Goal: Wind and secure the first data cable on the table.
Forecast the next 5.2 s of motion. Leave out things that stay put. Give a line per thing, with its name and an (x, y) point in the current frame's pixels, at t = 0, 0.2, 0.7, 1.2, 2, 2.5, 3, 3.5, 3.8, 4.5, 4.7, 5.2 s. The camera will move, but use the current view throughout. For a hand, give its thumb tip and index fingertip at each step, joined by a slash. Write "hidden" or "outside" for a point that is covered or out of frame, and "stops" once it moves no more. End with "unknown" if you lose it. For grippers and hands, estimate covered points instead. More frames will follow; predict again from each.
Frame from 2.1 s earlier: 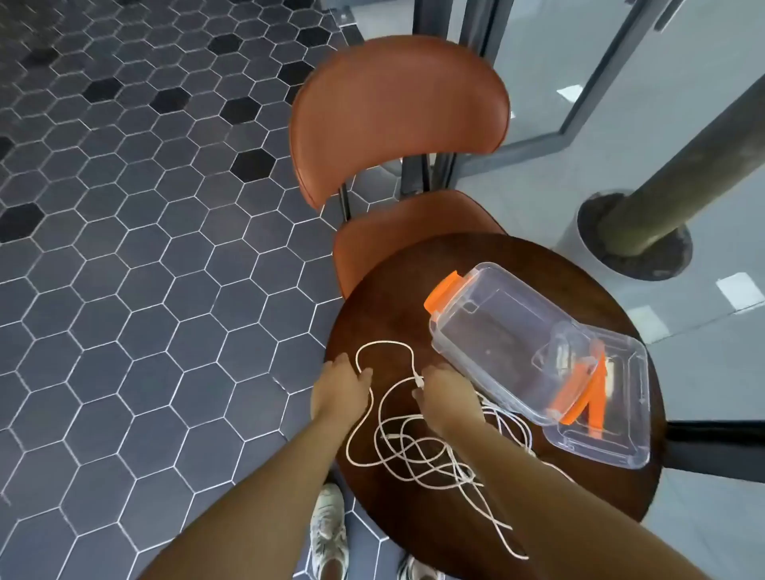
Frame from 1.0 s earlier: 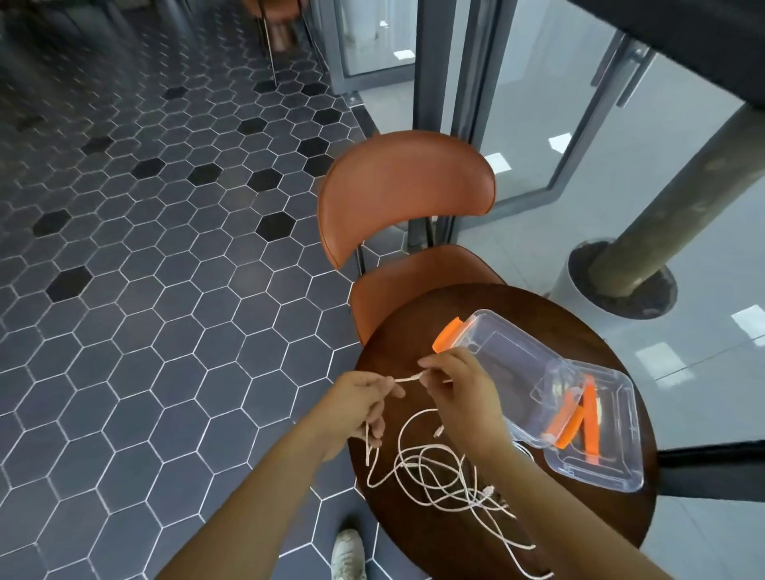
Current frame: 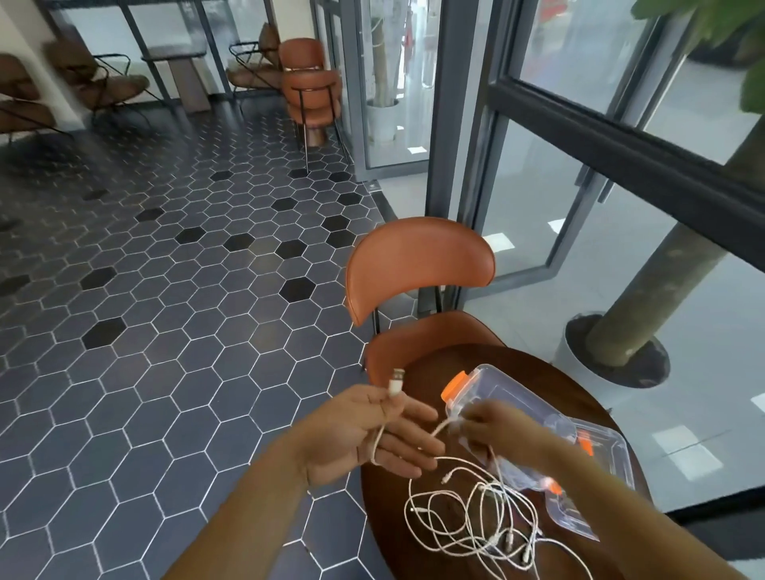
white USB data cable: (412, 437) (417, 396) (386, 393) (410, 402) (397, 391) (417, 427) (422, 394) (421, 390) (435, 412) (436, 379) (443, 366) (465, 374)
left hand: (406, 394)/(433, 418) (411, 398)/(431, 415) (370, 347)/(405, 340) (432, 378)/(455, 406) (395, 339)/(426, 340) (445, 423)/(462, 444) (420, 364)/(452, 361) (413, 355)/(440, 363) (457, 401)/(475, 426) (430, 339)/(451, 340) (435, 336)/(444, 339) (462, 348)/(470, 352)
right hand: (452, 425)/(458, 441) (430, 373)/(441, 398) (396, 448)/(414, 461) (463, 355)/(476, 381) (448, 461)/(452, 470) (443, 359)/(451, 384) (447, 395)/(432, 400) (451, 444)/(446, 443) (469, 390)/(468, 387) (453, 436)/(456, 422) (459, 435)/(457, 430) (485, 383)/(474, 401)

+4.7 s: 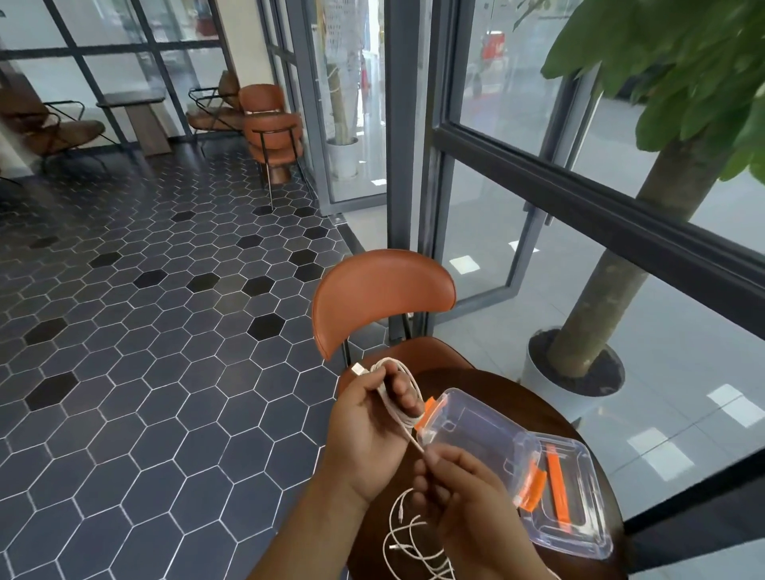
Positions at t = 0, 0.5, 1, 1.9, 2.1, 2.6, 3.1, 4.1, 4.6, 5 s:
white USB data cable: (399, 397) (417, 404) (414, 413) (435, 394) (443, 392) (467, 424) (451, 420) (458, 423) (457, 433) (457, 430)
left hand: (389, 369)/(397, 371) (412, 379)/(419, 382) (420, 389)/(430, 394) (421, 396)/(439, 412) (429, 393)/(450, 408) (452, 414)/(465, 425) (437, 409)/(443, 419) (445, 416)/(455, 424) (441, 424)/(448, 434) (440, 424)/(424, 370)
right hand: (418, 464)/(416, 458) (438, 410)/(428, 429) (432, 424)/(424, 438) (493, 430)/(493, 425) (496, 420)/(503, 417) (473, 435)/(462, 433) (465, 426)/(468, 387) (484, 402)/(465, 407) (464, 437)/(454, 420) (464, 421)/(477, 419)

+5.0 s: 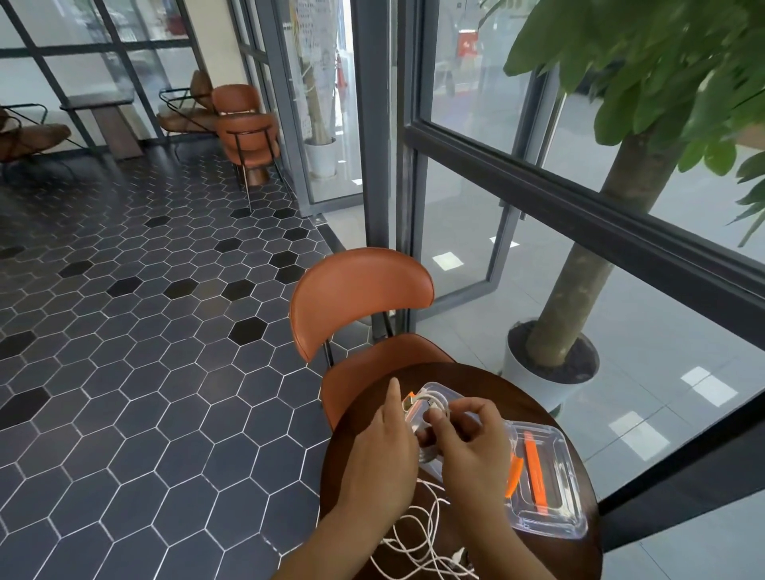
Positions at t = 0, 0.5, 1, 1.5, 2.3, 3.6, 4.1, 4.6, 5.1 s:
white USB data cable: (427, 421) (416, 431) (425, 438) (418, 450) (425, 447) (408, 442) (401, 447) (410, 450) (422, 453)
left hand: (411, 416)/(395, 365) (398, 423)/(417, 390) (403, 433)/(432, 408) (396, 442)/(422, 397) (401, 439)/(412, 421) (402, 428)/(397, 423) (396, 429)/(397, 423) (406, 430)/(410, 425) (416, 435)/(420, 430)
right hand: (433, 412)/(446, 409) (422, 424)/(417, 404) (438, 414)/(430, 408) (422, 442)/(416, 423) (436, 424)/(429, 423) (415, 423)/(418, 421) (426, 421)/(415, 421) (434, 424)/(418, 422) (444, 428)/(429, 425)

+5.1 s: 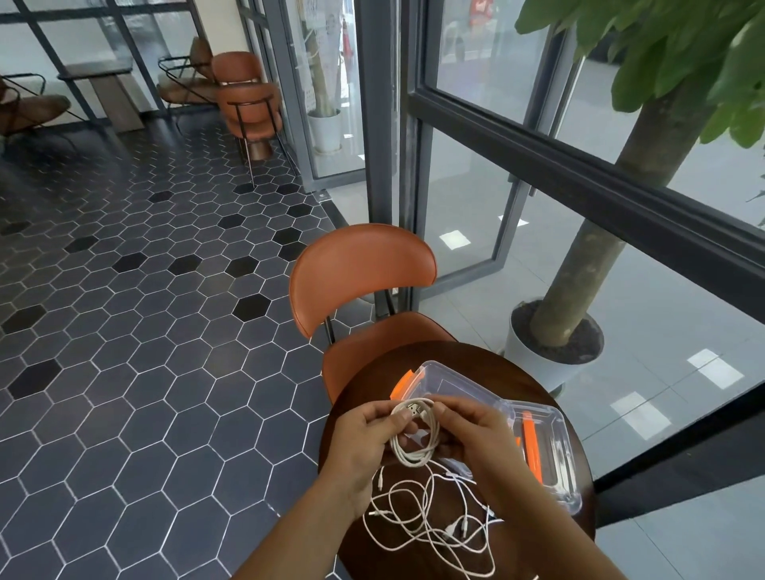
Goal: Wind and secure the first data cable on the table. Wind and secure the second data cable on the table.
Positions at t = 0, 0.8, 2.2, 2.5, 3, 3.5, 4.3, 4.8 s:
white USB data cable: (414, 432) (355, 435) (360, 413) (360, 413) (360, 413) (360, 413) (360, 413) hidden
white USB data cable: (421, 509) (421, 509) (421, 509) (421, 509) (410, 499) (424, 482) (387, 415) (392, 429)
left hand: (409, 414)/(413, 409) (343, 438)/(345, 420) (362, 470)/(366, 455) (381, 498)/(384, 486) (390, 526)/(400, 522) (395, 435)/(422, 437) (259, 327)/(275, 319) (371, 327)/(395, 326)
right hand: (438, 407)/(421, 404) (367, 434)/(363, 427) (405, 469)/(399, 457) (434, 500)/(437, 499) (426, 506)/(430, 523) (439, 497)/(431, 485) (523, 476)/(503, 457) (422, 428)/(416, 399)

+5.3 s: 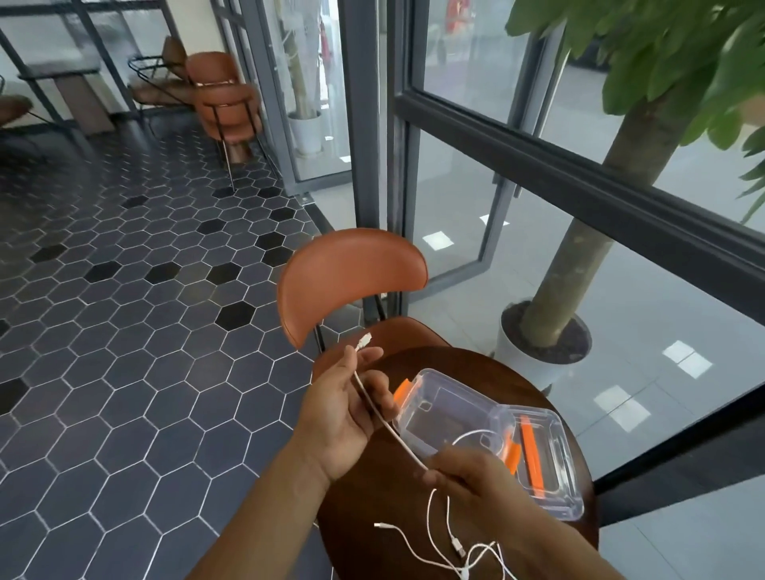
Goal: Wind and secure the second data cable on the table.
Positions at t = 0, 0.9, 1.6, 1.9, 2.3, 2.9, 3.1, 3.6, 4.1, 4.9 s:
white USB data cable: (400, 440) (406, 395) (421, 403) (379, 391) (379, 394) (385, 404) (385, 394) (374, 380) (404, 432) (385, 378)
left hand: (353, 348)/(385, 354) (388, 375)/(417, 370) (420, 420)/(435, 450) (370, 374)/(396, 379) (331, 337)/(398, 347) (366, 360)/(420, 384) (379, 360)/(430, 371) (318, 338)/(395, 339) (390, 357)/(442, 436) (392, 372)/(410, 361)
right hand: (421, 473)/(421, 478) (417, 420)/(415, 412) (434, 383)/(421, 375) (433, 397)/(427, 389) (407, 462)/(402, 469) (427, 360)/(430, 383) (403, 357)/(404, 388) (398, 451)/(406, 479) (430, 383)/(440, 402) (398, 445)/(387, 439)

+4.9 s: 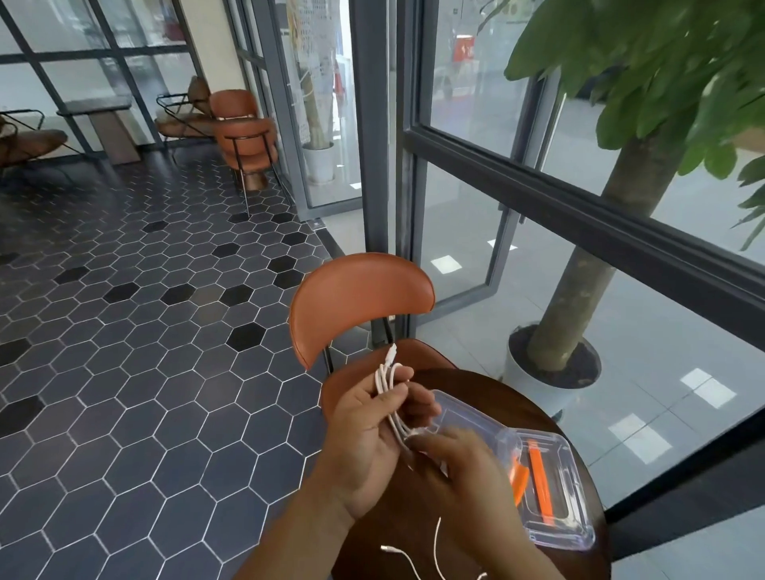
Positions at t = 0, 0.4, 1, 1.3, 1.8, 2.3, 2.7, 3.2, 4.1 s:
white USB data cable: (392, 395) (403, 415) (416, 413) (424, 416) (430, 426) (442, 425) (444, 421) (452, 423) (432, 428)
left hand: (398, 387)/(415, 377) (405, 402)/(413, 398) (412, 401)/(437, 407) (414, 405)/(424, 406) (415, 411)/(429, 413) (431, 411)/(439, 419) (427, 410)/(435, 423) (436, 408)/(451, 412) (422, 419)/(435, 426)
right hand: (404, 458)/(394, 452) (432, 416)/(421, 406) (435, 417)/(429, 404) (450, 412)/(441, 412) (460, 438)/(446, 437) (443, 427)/(451, 387) (474, 396)/(474, 395) (470, 414)/(455, 419) (431, 421)/(434, 391)

